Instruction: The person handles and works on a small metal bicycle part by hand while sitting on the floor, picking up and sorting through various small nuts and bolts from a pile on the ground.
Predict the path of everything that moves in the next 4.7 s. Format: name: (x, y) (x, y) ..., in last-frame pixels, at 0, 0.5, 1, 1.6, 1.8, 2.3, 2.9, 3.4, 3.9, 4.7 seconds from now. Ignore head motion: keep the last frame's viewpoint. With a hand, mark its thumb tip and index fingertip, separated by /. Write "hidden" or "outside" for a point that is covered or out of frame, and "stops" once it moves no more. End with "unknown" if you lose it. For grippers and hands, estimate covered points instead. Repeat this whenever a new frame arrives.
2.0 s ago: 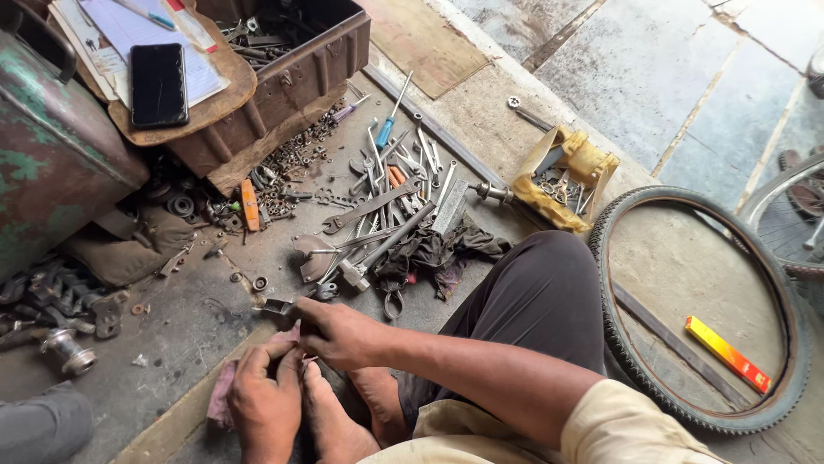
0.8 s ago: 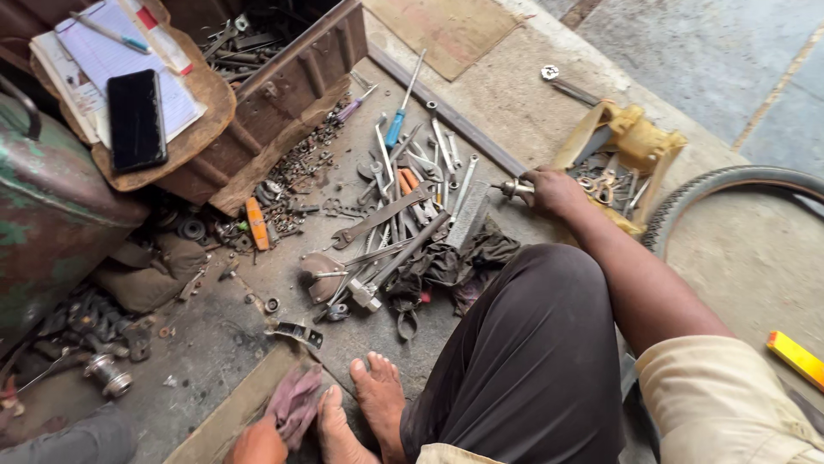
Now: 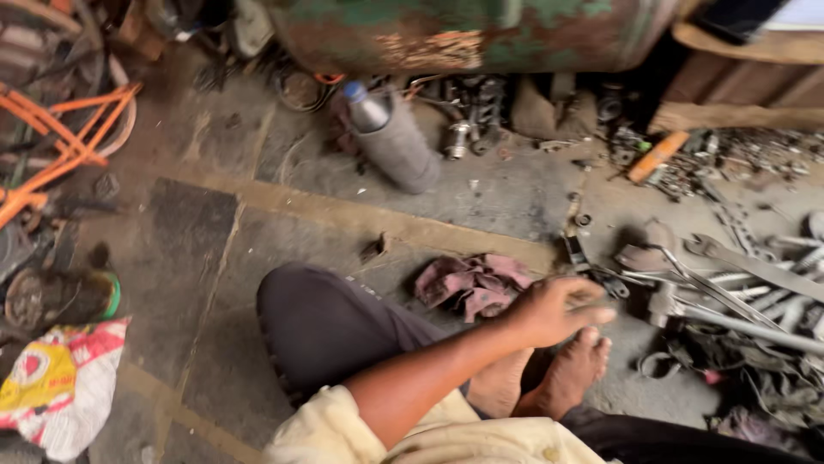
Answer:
silver bicycle hub with axle: (559, 295) (403, 221) (380, 216) (386, 220) (377, 216) (361, 204) stops
metal clamp bracket: (582, 262) (582, 262) (582, 262) (582, 262) (582, 262) (594, 266) (566, 262) (600, 271) (651, 287) (629, 272)
maroon rag: (474, 284) (474, 284) (482, 307) (476, 301) (478, 310) (483, 297) stops
dark greasy rag: (753, 384) (753, 384) (753, 384) (753, 384) (753, 384) (753, 384) (753, 384) outside outside outside
left hand: (607, 319)/(600, 296) (414, 226)/(408, 221) (375, 217)/(373, 216) (395, 232)/(396, 231) (398, 214)/(395, 209) (531, 280)/(531, 262) (561, 257)/(577, 259) (616, 294)/(601, 270) (662, 308)/(651, 295) (637, 287)/(622, 263)
right hand: (755, 365)/(767, 362) (504, 295)/(503, 269) (501, 333)/(490, 316) (488, 333)/(485, 315) (497, 335)/(499, 310) (601, 293)/(610, 288) (559, 301)/(563, 301) (755, 391)/(822, 391) outside outside

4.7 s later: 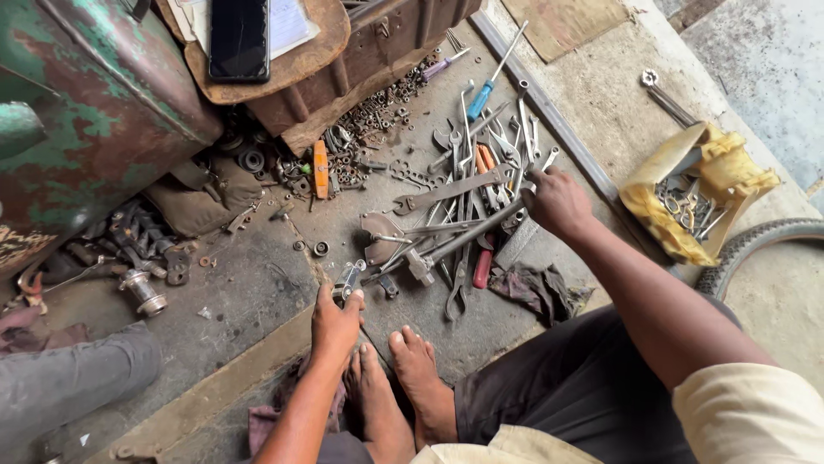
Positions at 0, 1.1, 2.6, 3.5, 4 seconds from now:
metal clamp bracket: (350, 282) (341, 292) (317, 310) (331, 307) (338, 307)
small purple screwdriver: (440, 66) (455, 76) (341, 356) (348, 339) (347, 344)
left hand: (359, 294)/(339, 282) (349, 298)/(334, 292) (335, 317)/(306, 298) (342, 317)/(317, 304) (346, 321)/(322, 307)
right hand: (525, 192)/(531, 182) (433, 99)/(449, 93) (348, 372)/(340, 354) (365, 365)/(349, 343) (369, 364)/(351, 347)

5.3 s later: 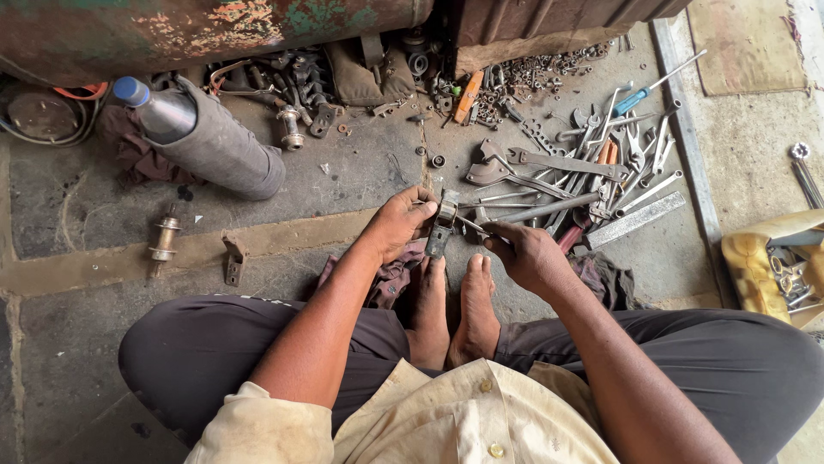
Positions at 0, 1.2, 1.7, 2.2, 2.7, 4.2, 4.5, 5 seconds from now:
metal clamp bracket: (444, 219) (457, 251) (450, 252) (452, 252) (454, 252) (453, 267) stops
small purple screwdriver: (482, 231) (498, 232) (492, 236) (492, 234) (495, 234) (504, 244) stops
left hand: (434, 208)/(435, 204) (472, 215)/(465, 232) (457, 231)/(461, 224) (458, 219)/(455, 221) (465, 224)/(455, 234) (467, 239)/(463, 250) (466, 230)/(467, 239) (466, 235)/(467, 243)
right hand: (488, 245)/(487, 230) (476, 248)/(474, 213) (483, 248)/(484, 209) (484, 248)/(483, 208) (482, 250)/(482, 209) (476, 270)/(476, 243) (474, 263)/(480, 233) (477, 270)/(483, 244)

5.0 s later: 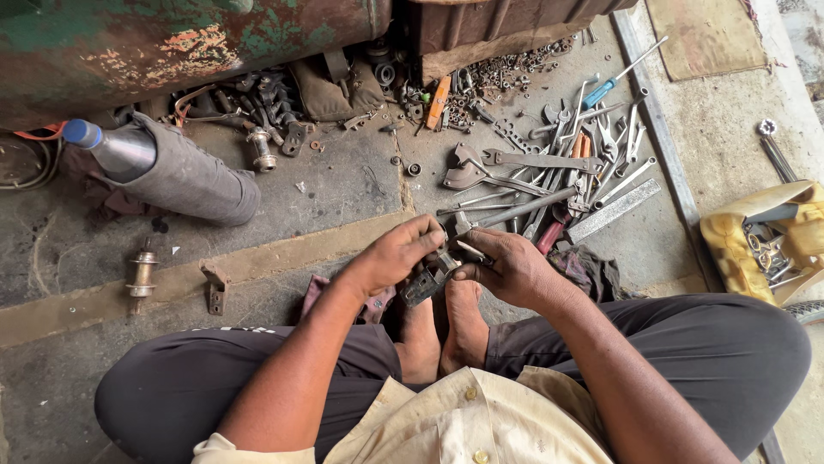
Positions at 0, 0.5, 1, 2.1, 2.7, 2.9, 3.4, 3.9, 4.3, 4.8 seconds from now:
metal clamp bracket: (431, 273) (432, 272) (427, 276) (423, 210) (455, 226) (465, 227) (467, 233) (458, 222) (458, 226) (449, 236)
left hand: (442, 243)/(445, 251) (436, 241)/(440, 251) (441, 243)/(445, 256) (415, 209)/(431, 207) (441, 232)/(455, 225) (448, 236)/(461, 224) (452, 237)/(461, 223) (443, 231)/(455, 222) (439, 231)/(448, 220) (433, 227)/(436, 232)
right hand: (454, 279)/(458, 251) (454, 273)/(458, 245) (452, 276)/(454, 247) (475, 268)/(486, 263) (463, 245)/(462, 231) (469, 239)/(477, 221) (466, 249)/(463, 239) (472, 241)/(465, 229) (469, 229)/(462, 232) (463, 230)/(460, 236)

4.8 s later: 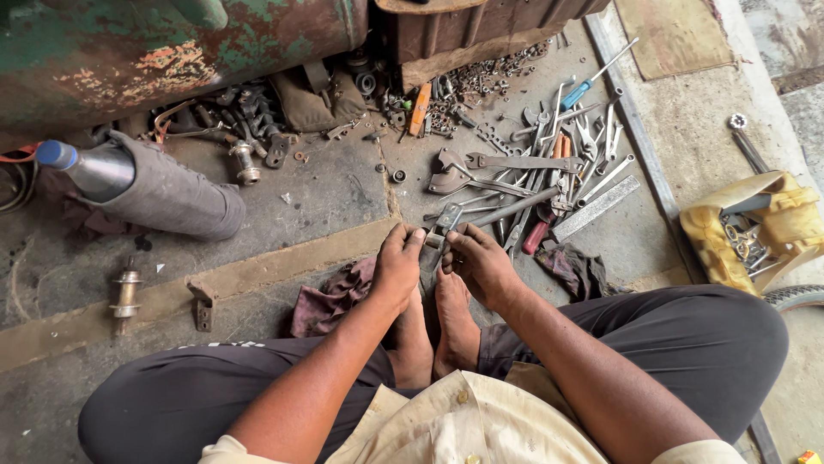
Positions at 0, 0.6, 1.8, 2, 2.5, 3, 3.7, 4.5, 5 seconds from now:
metal clamp bracket: (436, 240) (444, 239) (170, 310) (190, 314) (221, 306) stops
small bolt with nut: hidden hidden hidden hidden (400, 282) (440, 270) (445, 282) (451, 291) hidden
left hand: (422, 232)/(425, 236) (396, 230)/(395, 222) (183, 318)/(157, 324) (234, 293)/(220, 280) (388, 273)/(387, 269) (427, 272)/(428, 273) (439, 289)/(431, 285) (450, 302)/(442, 285) (442, 327)/(435, 312)
right hand: (451, 234)/(449, 239) (456, 233)/(449, 230) (377, 287)/(365, 288) (363, 281)/(360, 286) (420, 265)/(413, 266) (449, 270)/(445, 262) (448, 262)/(451, 272) (469, 282)/(456, 270) (799, 276)/(793, 260)

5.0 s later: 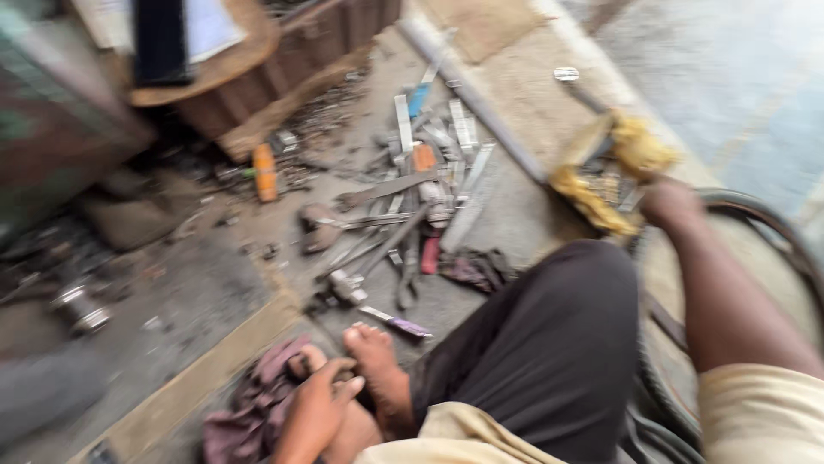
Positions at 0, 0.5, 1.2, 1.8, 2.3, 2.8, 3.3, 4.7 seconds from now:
left hand: (355, 385)/(346, 370) (334, 364)/(322, 353) (267, 352)/(259, 353) (213, 375)/(212, 371) (222, 360)/(219, 363) (259, 374)/(200, 359) stops
right hand: (650, 197)/(642, 183) (349, 237)/(340, 227) (272, 247)/(281, 250) (269, 254)/(267, 246) (260, 276)/(260, 267) (218, 185)/(211, 167) (272, 244)/(265, 238) (279, 233)/(270, 225)

